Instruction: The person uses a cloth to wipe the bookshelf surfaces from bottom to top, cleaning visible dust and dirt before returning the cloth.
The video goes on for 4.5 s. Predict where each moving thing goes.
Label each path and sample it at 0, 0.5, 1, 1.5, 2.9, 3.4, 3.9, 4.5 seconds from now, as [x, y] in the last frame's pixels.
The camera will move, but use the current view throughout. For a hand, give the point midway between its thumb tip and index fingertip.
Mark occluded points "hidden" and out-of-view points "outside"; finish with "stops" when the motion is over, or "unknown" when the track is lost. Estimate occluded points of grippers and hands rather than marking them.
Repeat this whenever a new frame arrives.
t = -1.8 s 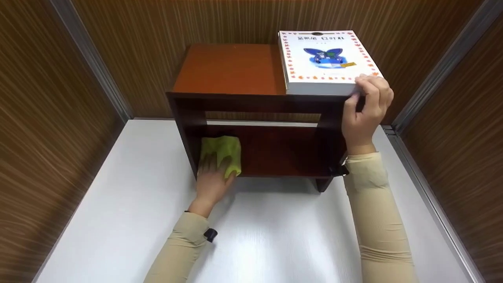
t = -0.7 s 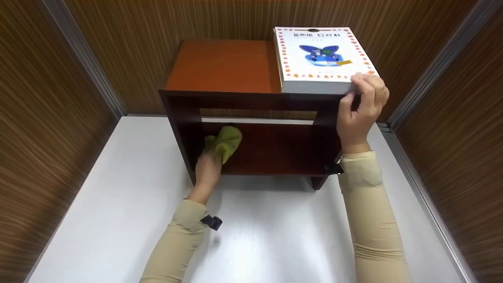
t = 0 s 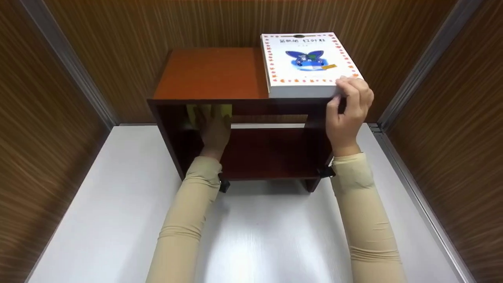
green cleaning cloth: [210, 114] [212, 113] [212, 113] [219, 112] [288, 114] [271, 113] [246, 113] [216, 112]
left hand: [228, 103] [224, 104] [230, 112] [242, 115] [309, 117] [285, 114] unknown

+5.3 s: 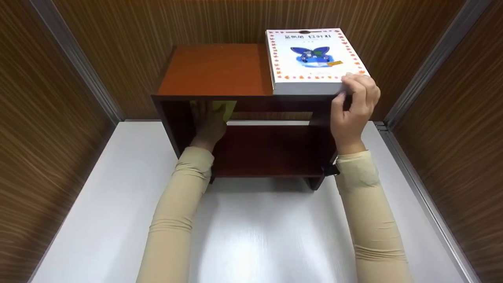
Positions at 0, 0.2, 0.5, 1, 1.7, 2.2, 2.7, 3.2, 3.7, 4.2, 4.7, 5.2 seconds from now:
green cleaning cloth: [215, 108] [218, 109] [233, 108] [269, 108] [294, 111] [288, 112] [259, 110] [227, 107] [215, 106] [213, 106] [247, 109] [268, 110]
left hand: [229, 111] [233, 113] [249, 114] [287, 115] [318, 113] [304, 113] unknown

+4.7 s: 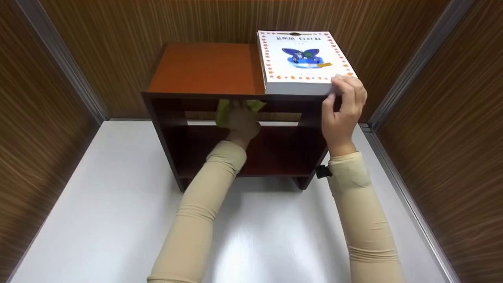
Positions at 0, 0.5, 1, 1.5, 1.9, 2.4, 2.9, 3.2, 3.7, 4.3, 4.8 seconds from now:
green cleaning cloth: [237, 108] [259, 110] [277, 112] [280, 112] [267, 110] [224, 106] [223, 113] [295, 122] [341, 127] [329, 136] [317, 159]
left hand: [255, 117] [280, 116] [300, 114] [302, 114] [277, 112] [235, 112] [234, 105] [291, 108] [345, 113] [333, 129] [322, 151]
right hand: [336, 85] [336, 85] [336, 85] [336, 85] [337, 84] [339, 83] [343, 78] [347, 79] [349, 83] [345, 82] [342, 83]

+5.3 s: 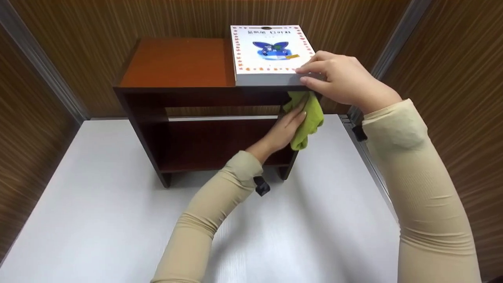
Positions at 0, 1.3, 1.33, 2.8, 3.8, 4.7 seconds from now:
green cleaning cloth: [306, 117] [288, 144] [288, 144] [291, 112] [291, 126] [304, 112]
left hand: [309, 104] [294, 133] [294, 134] [295, 92] [301, 117] [309, 98]

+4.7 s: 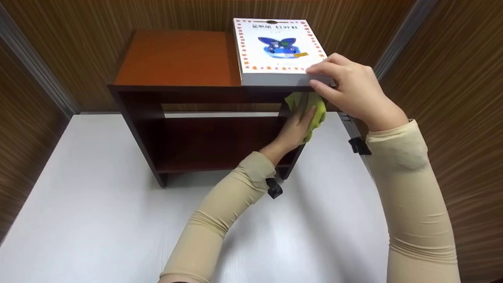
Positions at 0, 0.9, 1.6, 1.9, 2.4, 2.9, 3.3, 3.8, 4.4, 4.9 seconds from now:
green cleaning cloth: [309, 112] [289, 137] [314, 113] [314, 112] [310, 111] [293, 134] [290, 142] [300, 129] [310, 107] [310, 107]
left hand: [315, 98] [296, 133] [313, 106] [320, 107] [319, 111] [303, 137] [299, 144] [311, 132] [322, 100] [322, 99]

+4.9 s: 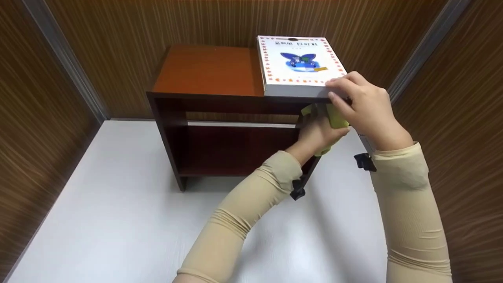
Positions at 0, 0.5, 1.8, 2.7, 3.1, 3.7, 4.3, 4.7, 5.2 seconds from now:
green cleaning cloth: [328, 118] [326, 117] [317, 134] [309, 150] [322, 127] [325, 114] [325, 114] [324, 117] [319, 126]
left hand: [339, 111] [342, 121] [328, 144] [319, 160] [332, 132] [341, 106] [341, 109] [338, 116] [331, 129]

